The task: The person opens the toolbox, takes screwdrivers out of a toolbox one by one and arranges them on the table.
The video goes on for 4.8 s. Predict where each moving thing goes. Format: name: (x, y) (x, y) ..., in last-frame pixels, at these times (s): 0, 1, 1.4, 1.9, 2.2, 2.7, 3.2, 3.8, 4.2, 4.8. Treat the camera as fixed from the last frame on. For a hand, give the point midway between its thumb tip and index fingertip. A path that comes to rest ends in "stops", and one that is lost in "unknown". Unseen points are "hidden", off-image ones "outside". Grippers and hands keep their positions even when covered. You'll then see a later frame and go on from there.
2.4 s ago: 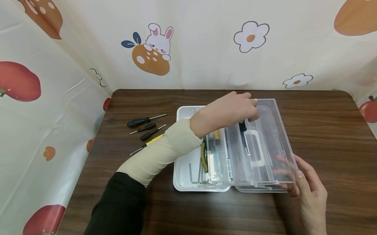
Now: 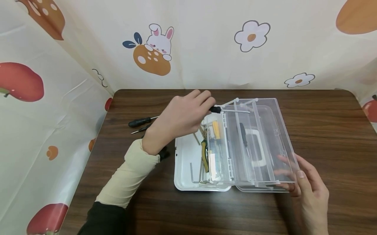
large black screwdriver: (218, 110) (163, 118) (157, 129) (152, 136) (151, 137) (150, 137) (146, 139) stops
white toolbox with clear lid: (234, 147) (234, 147) (234, 147) (234, 147) (234, 147) (234, 147) (234, 147) (234, 147) (234, 147) (244, 143)
left hand: (210, 106) (158, 121) (152, 132) (148, 138) (146, 140) (145, 140) (153, 138) (176, 151) (178, 155) (185, 154)

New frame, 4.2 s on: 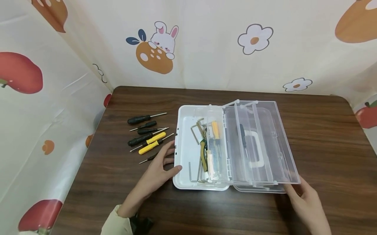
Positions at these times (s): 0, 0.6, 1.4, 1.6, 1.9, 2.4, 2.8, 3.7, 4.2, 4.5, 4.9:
white toolbox with clear lid: (233, 147) (243, 144) (260, 139) (261, 139) (258, 141) (249, 143) stops
left hand: (178, 154) (185, 153) (195, 153) (196, 153) (195, 152) (192, 151) (192, 150) (194, 143) (205, 137) (212, 139) (216, 141)
right hand: (286, 179) (299, 177) (334, 169) (332, 170) (320, 171) (301, 174) (297, 174) (328, 166) (315, 166) stops

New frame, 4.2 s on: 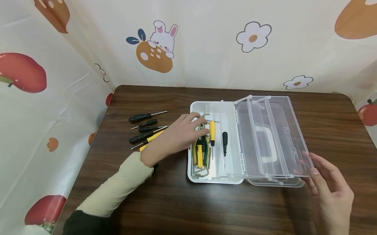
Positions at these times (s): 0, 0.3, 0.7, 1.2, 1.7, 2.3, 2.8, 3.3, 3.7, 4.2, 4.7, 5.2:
yellow screwdriver with black collar: (213, 141) (213, 141) (213, 141) (214, 140) (212, 138) (200, 126) (185, 128) (168, 135) (160, 141) (158, 144) (157, 146) (155, 146)
left hand: (204, 135) (211, 137) (216, 140) (217, 140) (213, 138) (199, 128) (178, 128) (163, 135) (156, 142) (154, 146) (152, 149) (150, 148)

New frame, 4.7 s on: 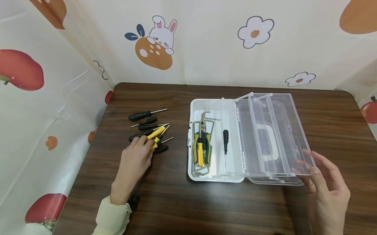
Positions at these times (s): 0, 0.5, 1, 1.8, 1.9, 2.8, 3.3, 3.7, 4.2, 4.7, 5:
left hand: (152, 147) (150, 147) (153, 146) (181, 135) (184, 135) (206, 142) (208, 143) (208, 144) (208, 144) (205, 143) (203, 139)

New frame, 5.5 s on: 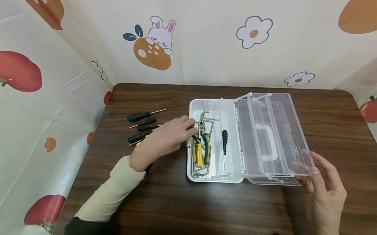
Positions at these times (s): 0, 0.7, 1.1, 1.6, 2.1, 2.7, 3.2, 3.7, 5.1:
small black screwdriver: (197, 139) (167, 123) (151, 129) (148, 133) stops
yellow screwdriver with black collar: (199, 144) (199, 144) (199, 144) (199, 144) (199, 144) (199, 144) (199, 144) (199, 144) (200, 153)
left hand: (190, 134) (161, 126) (147, 129) (143, 135) (143, 137) (149, 136) (171, 136) (192, 142) (205, 155)

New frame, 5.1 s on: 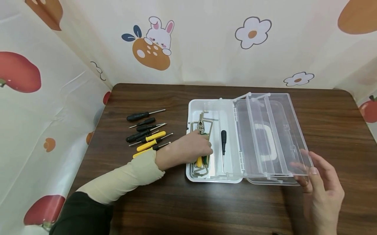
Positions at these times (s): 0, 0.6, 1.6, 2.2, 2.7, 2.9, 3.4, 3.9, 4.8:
yellow screwdriver with black collar: (199, 153) (200, 153) (195, 144) (183, 134) (166, 133) (161, 135) (149, 140) (147, 146) (150, 147)
left hand: (204, 155) (207, 158) (201, 147) (187, 136) (171, 132) (167, 133) (154, 139) (152, 144) (152, 145)

